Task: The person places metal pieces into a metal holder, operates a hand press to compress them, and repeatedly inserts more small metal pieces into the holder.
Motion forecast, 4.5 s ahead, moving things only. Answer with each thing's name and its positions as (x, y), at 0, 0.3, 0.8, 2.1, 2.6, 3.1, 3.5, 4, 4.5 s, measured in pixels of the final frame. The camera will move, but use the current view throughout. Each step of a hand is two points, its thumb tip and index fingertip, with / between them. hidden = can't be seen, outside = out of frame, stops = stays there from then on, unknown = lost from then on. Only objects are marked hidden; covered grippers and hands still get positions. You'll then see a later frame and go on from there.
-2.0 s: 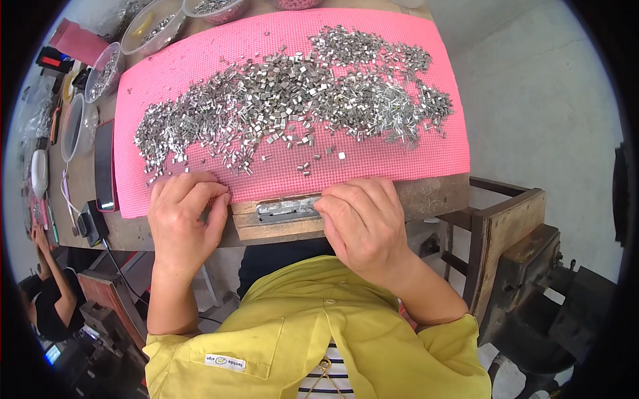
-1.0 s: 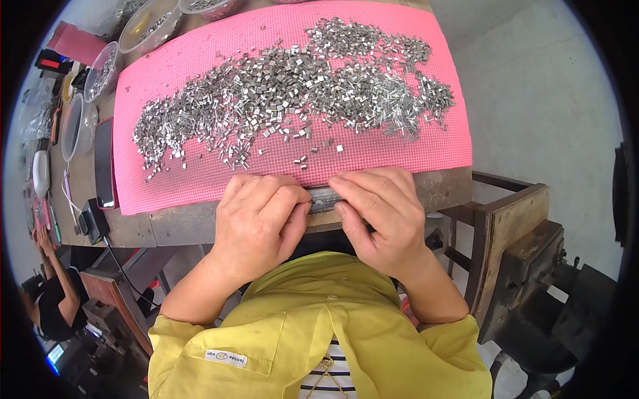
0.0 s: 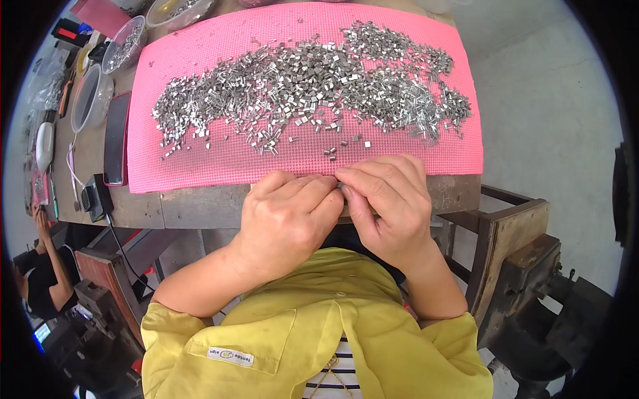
small silver metal piece: hidden hidden hidden (264, 160) (256, 160) (312, 183) (343, 191) hidden hidden
left hand: (330, 208)/(329, 201) (325, 196)/(329, 191) (324, 196)/(332, 188) (255, 164)/(254, 156) (247, 165)/(245, 160) (300, 184)/(301, 179) (329, 194)/(333, 189) (327, 196)/(336, 186) (245, 159)/(249, 143)
right hand: (351, 189)/(346, 172) (359, 181)/(354, 166) (375, 177)/(373, 163) (316, 152)/(314, 143) (364, 195)/(362, 189) (360, 197)/(362, 190) (362, 203)/(358, 188) (397, 184)/(395, 162) (415, 170)/(417, 159)

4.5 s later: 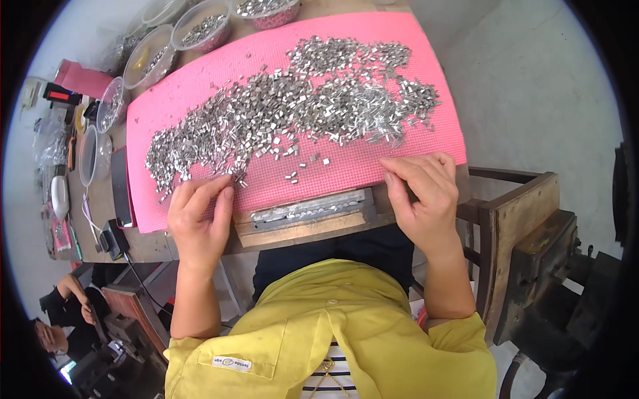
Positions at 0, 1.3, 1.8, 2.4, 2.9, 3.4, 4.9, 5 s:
small silver metal piece: hidden (257, 191) (259, 188) (315, 209) (323, 208) hidden hidden hidden
left hand: (228, 192)/(227, 178) (249, 194)/(250, 188) (251, 191)/(252, 186) (304, 212)/(303, 206) (312, 213)/(312, 206) (311, 210)/(314, 204) (306, 214)/(312, 206) (305, 211)/(310, 201)
right hand: (389, 174)/(385, 163) (388, 159)/(391, 154) (391, 157)/(392, 152) (347, 205)/(349, 199) (346, 208)/(343, 199) (364, 202)/(360, 177) (399, 178)/(397, 161) (400, 173)/(400, 158)

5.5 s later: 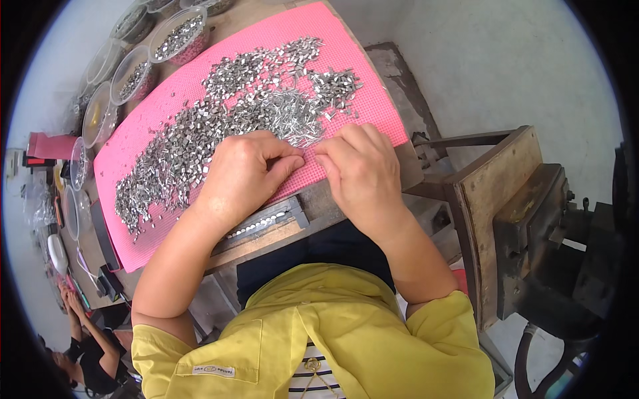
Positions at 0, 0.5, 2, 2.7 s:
thin silver metal pin: (305, 155) hidden (276, 219) hidden
left hand: (296, 163)/(294, 158) (302, 156)/(301, 151) (269, 223)/(265, 217) (263, 225)/(259, 219)
right hand: (323, 158)/(321, 151) (347, 160)/(340, 152) (294, 226)/(281, 220) (312, 204)/(302, 188)

